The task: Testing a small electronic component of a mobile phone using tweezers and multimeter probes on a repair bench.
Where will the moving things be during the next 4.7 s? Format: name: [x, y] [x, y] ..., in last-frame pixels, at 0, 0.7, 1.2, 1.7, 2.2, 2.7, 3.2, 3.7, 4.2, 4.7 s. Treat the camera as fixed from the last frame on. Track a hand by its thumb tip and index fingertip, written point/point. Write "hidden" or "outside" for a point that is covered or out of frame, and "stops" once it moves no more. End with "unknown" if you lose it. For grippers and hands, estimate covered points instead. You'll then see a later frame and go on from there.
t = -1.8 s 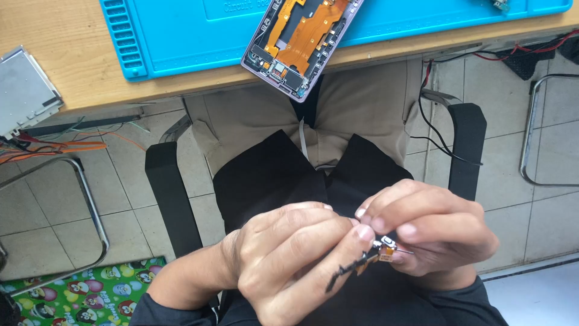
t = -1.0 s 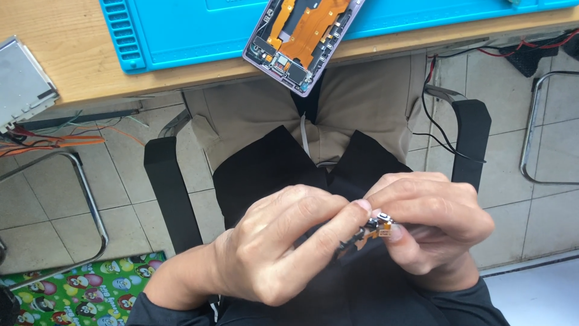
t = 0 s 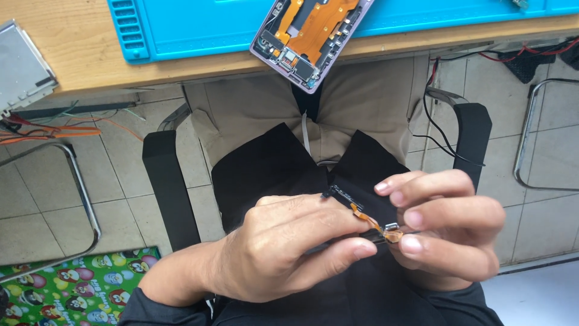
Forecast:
small orange and black phone flex cable assembly: [373, 224] [365, 228] [369, 237] [374, 249] [376, 247] [376, 244] [374, 233] [376, 222] [373, 251] [357, 239]
left hand: [368, 250]/[367, 225] [357, 246]/[358, 230] [347, 256]/[355, 250] [361, 259]/[355, 255] [357, 267]/[360, 255] [357, 266]/[362, 252] [351, 260]/[357, 249] [372, 265]/[392, 257] [358, 282]/[371, 262] [359, 277]/[357, 254]
right hand: [399, 231]/[409, 243] [395, 240]/[399, 235] [388, 221]/[394, 237] [395, 242]/[396, 245] [388, 245]/[399, 244] [381, 239]/[392, 258] [380, 232]/[385, 247] [400, 255]/[394, 263] [388, 262]/[393, 269] [376, 250]/[381, 267]

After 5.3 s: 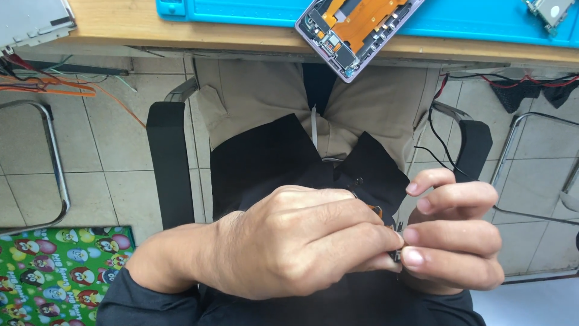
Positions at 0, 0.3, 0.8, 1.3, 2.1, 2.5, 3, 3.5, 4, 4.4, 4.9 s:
small orange and black phone flex cable assembly: [380, 216] [381, 213] [390, 239] [396, 240] [394, 265] [390, 266] [389, 265] [394, 259] [396, 261] [412, 261] [410, 262]
left hand: [395, 262]/[389, 237] [399, 249]/[372, 247] [399, 258]/[399, 257] [410, 267]/[401, 256] [400, 258]/[381, 249] [398, 261]/[368, 253] [403, 271]/[384, 245] [395, 246]/[396, 243] [400, 252]/[409, 241] [406, 272]/[418, 246] [401, 269]/[418, 247]
right hand: [407, 252]/[407, 257] [408, 237]/[434, 239] [392, 269]/[432, 241] [395, 273]/[407, 258] [407, 256]/[405, 261] [405, 259]/[401, 260] [389, 259]/[403, 265] [391, 266]/[400, 244] [393, 254]/[408, 239] [421, 249]/[427, 251] [417, 261]/[422, 252]

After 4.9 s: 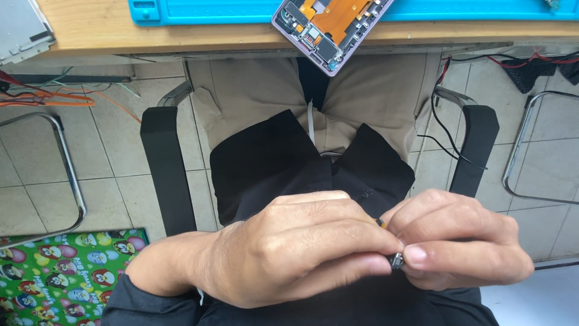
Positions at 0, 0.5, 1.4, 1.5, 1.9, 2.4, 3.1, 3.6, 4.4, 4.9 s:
small orange and black phone flex cable assembly: [396, 261] [396, 264] [380, 228] [381, 232] [385, 239] [391, 237] [384, 245] [408, 264] [404, 270] [403, 266]
left hand: [383, 270]/[400, 246] [384, 272]/[401, 247] [364, 283]/[385, 257] [371, 268]/[384, 258] [376, 280]/[396, 265] [386, 275]/[402, 263] [376, 287]/[398, 272] [381, 272]/[394, 256] [394, 283]/[390, 275] [384, 286]/[394, 274]
right hand: [406, 258]/[411, 249] [408, 261]/[410, 251] [400, 293]/[404, 275] [417, 296]/[403, 278] [430, 294]/[419, 288] [438, 289]/[423, 292] [424, 289]/[419, 295] [394, 274]/[450, 274] [412, 272]/[428, 269] [407, 265]/[430, 281]

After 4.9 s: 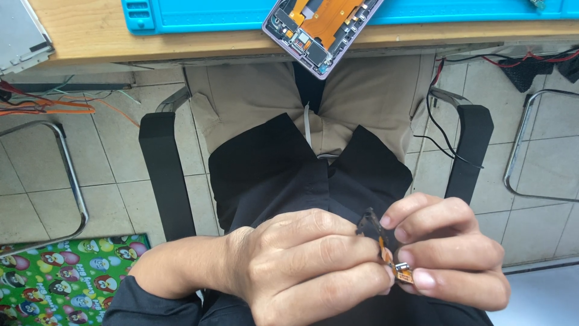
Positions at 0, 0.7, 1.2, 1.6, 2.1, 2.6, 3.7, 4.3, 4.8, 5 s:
small orange and black phone flex cable assembly: [393, 263] [397, 268] [390, 272] [387, 256] [376, 248] [375, 252] [364, 199] [361, 205] [355, 197] [366, 190]
left hand: [370, 282]/[382, 270] [390, 303]/[386, 272] [380, 283]/[371, 265] [371, 260]/[366, 252] [367, 250]/[355, 240] [375, 275]/[362, 255] [370, 223]/[361, 215] [369, 221]/[357, 218] [364, 210]/[346, 212] [369, 260]/[353, 221]
right hand: [398, 263]/[421, 278] [403, 277]/[425, 284] [416, 283]/[464, 270] [387, 249]/[400, 245] [379, 255]/[392, 235] [379, 259]/[389, 245] [355, 211]/[387, 216] [385, 219]/[403, 213] [382, 207]/[396, 200] [402, 194]/[426, 177]

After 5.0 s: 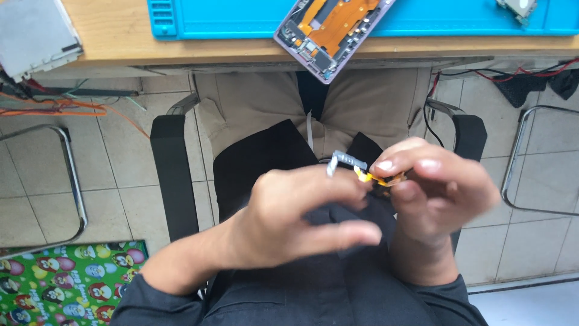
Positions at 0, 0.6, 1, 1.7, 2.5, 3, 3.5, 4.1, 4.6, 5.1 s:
small orange and black phone flex cable assembly: [369, 177] [344, 245] [382, 246] [376, 255] [379, 257] [380, 247] [406, 260] [406, 258] [401, 261] [394, 263]
left hand: [371, 242]/[357, 206] [370, 216]/[382, 214] [368, 237]/[371, 227] [368, 256]/[370, 238] [365, 238]/[382, 241] [418, 227]/[400, 234] [385, 243]/[391, 238] [378, 248]/[386, 243] [379, 250]/[389, 236] [396, 251]/[393, 245]
right hand: [403, 182]/[425, 165] [390, 201]/[385, 184] [403, 245]/[389, 243] [386, 250]/[391, 257] [373, 256]/[389, 255] [423, 261]/[384, 230] [390, 262]/[385, 237] [390, 262]/[384, 239] [397, 256]/[388, 238] [380, 260]/[402, 254]

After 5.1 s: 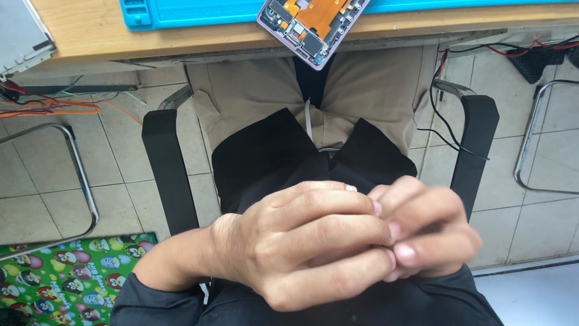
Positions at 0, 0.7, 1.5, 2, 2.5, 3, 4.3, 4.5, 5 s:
small orange and black phone flex cable assembly: [388, 267] [378, 270] [379, 248] [381, 239] [384, 231] [367, 230] [363, 219] [364, 221] [393, 245]
left hand: [387, 259]/[386, 250] [368, 274]/[369, 268] [350, 258]/[364, 237] [368, 247]/[372, 228] [363, 234]/[371, 221] [361, 237]/[363, 206] [363, 230]/[355, 166] [365, 233]/[353, 167] [365, 245]/[381, 221]
right hand: [376, 262]/[399, 257] [381, 275]/[376, 283] [372, 262]/[407, 248] [384, 261]/[399, 229] [374, 233]/[374, 210] [379, 232]/[378, 208] [385, 221]/[380, 202] [386, 224]/[380, 205] [392, 248]/[388, 221]

